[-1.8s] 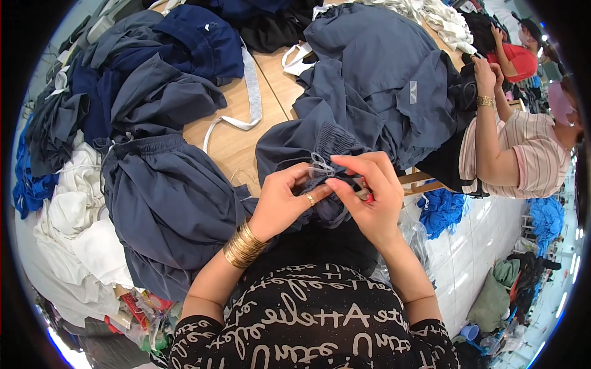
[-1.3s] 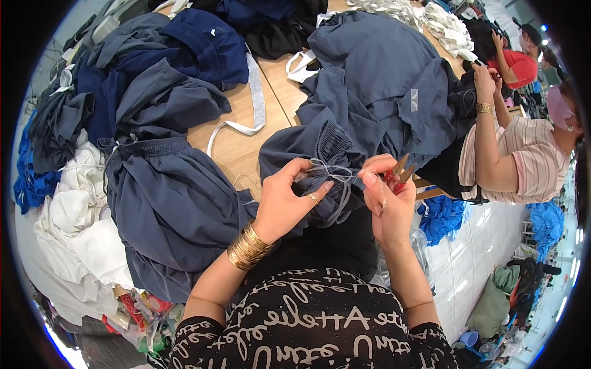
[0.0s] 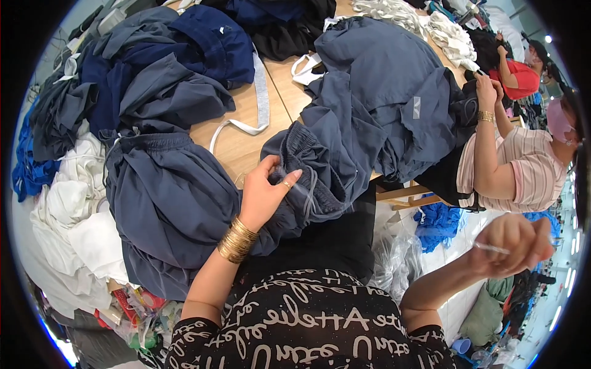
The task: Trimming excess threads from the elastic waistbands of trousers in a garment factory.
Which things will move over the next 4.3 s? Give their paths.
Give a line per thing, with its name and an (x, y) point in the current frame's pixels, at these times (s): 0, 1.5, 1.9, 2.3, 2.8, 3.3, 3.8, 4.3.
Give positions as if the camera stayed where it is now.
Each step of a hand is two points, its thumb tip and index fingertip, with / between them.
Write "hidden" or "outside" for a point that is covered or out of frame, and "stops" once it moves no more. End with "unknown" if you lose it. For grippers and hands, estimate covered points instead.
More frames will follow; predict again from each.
gray elastic-waist trousers: (312, 173) (299, 168) (346, 174) (348, 182) (350, 188) (361, 194) (365, 191) (371, 192)
red-handled thread snips: hidden (332, 173) (405, 191) (337, 251) (367, 256) (412, 209) (414, 194) (427, 170)
left hand: (298, 175)/(281, 167) (312, 187)/(298, 164) (301, 153)/(299, 156) (329, 165)/(329, 145) (337, 157)/(346, 157) (367, 172)/(365, 163) (356, 175)/(357, 168) (372, 151)/(366, 159)
right hand: (553, 249)/(531, 259) (306, 174)/(319, 140) (388, 185)/(388, 162) (341, 238)/(333, 222) (352, 245)/(351, 231) (393, 202)/(396, 194) (385, 195)/(389, 188) (402, 169)/(400, 158)

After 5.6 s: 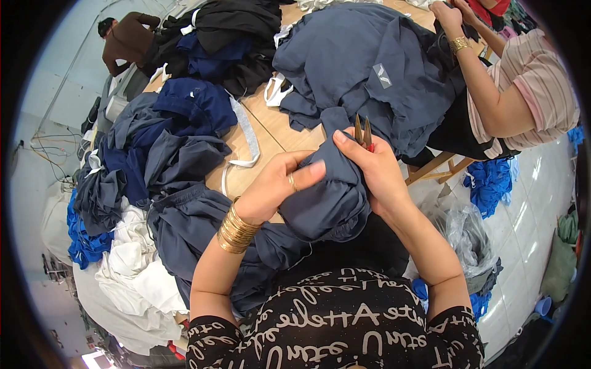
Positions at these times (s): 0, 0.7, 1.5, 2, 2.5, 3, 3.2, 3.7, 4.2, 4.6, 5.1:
gray elastic-waist trousers: (328, 194) (320, 208) (302, 242) (281, 245) (282, 251) (260, 226) (271, 223) (282, 218) (290, 211) (291, 210) (292, 215)
red-handled thread snips: (364, 137) (318, 158) (268, 195) (251, 194) (266, 212) (308, 287) (331, 257) (313, 203) stops
left hand: (324, 168)/(332, 163) (296, 188)/(313, 195) (301, 264)/(298, 236) (265, 244)/(279, 226) (248, 231)/(269, 213) (253, 221)/(264, 210) (259, 219)/(266, 210) (283, 219)/(287, 211) (291, 217)/(290, 207) (291, 212)/(292, 203) (288, 212)/(292, 206)
right hand: (340, 130)/(335, 144) (294, 171)/(316, 174) (252, 217)/(271, 204) (233, 212)/(249, 200) (240, 223)/(246, 214) (285, 271)/(266, 262) (329, 261)/(305, 250) (307, 216)/(309, 195) (314, 208)/(314, 193) (314, 211)/(313, 196) (308, 211)/(316, 200)

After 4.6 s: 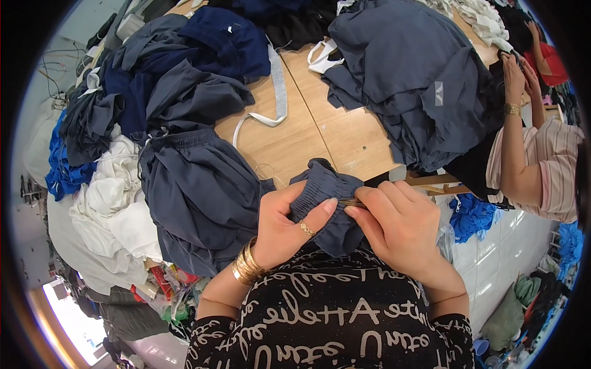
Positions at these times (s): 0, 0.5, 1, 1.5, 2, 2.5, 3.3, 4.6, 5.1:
red-handled thread snips: (354, 203) (355, 203) (352, 200) (354, 201) (354, 203) (355, 203) (382, 232) (390, 208) (380, 180)
left hand: (333, 204)/(332, 193) (331, 203)/(332, 195) (327, 201)/(326, 195) (331, 203)/(330, 195) (331, 206)/(331, 197) (335, 206)/(333, 194) (332, 207)/(333, 199) (333, 208)/(334, 198) (326, 186)/(333, 186)
right hand: (356, 209)/(364, 197) (351, 208)/(363, 201) (347, 206)/(356, 198) (349, 207)/(359, 198) (348, 210)/(358, 199) (351, 209)/(359, 198) (352, 213)/(353, 195) (355, 207)/(360, 189) (347, 189)/(364, 189)

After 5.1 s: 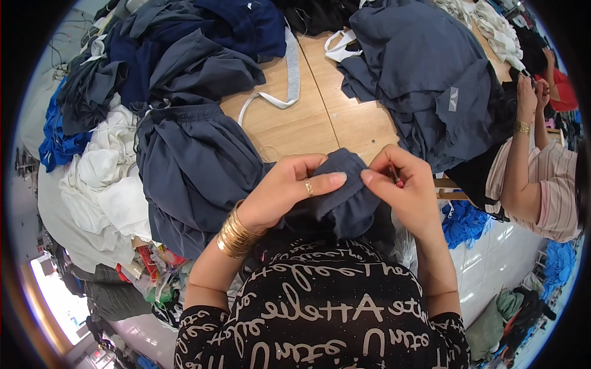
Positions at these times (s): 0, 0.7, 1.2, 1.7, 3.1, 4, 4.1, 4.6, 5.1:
gray elastic-waist trousers: (340, 196) (343, 188) (345, 187) (344, 184) (338, 176) stops
red-handled thread snips: (395, 174) (409, 166) (413, 166) (403, 179) (356, 199) stops
left hand: (342, 174)/(346, 175) (326, 188)/(334, 181) (320, 203)/(332, 187) (332, 197)/(340, 185) (333, 194)/(336, 186) (336, 193)/(336, 186) stops
right hand: (361, 180)/(378, 182) (380, 164)/(393, 172) (384, 164)/(397, 172) (373, 183)/(388, 165) (356, 207)/(364, 194) stops

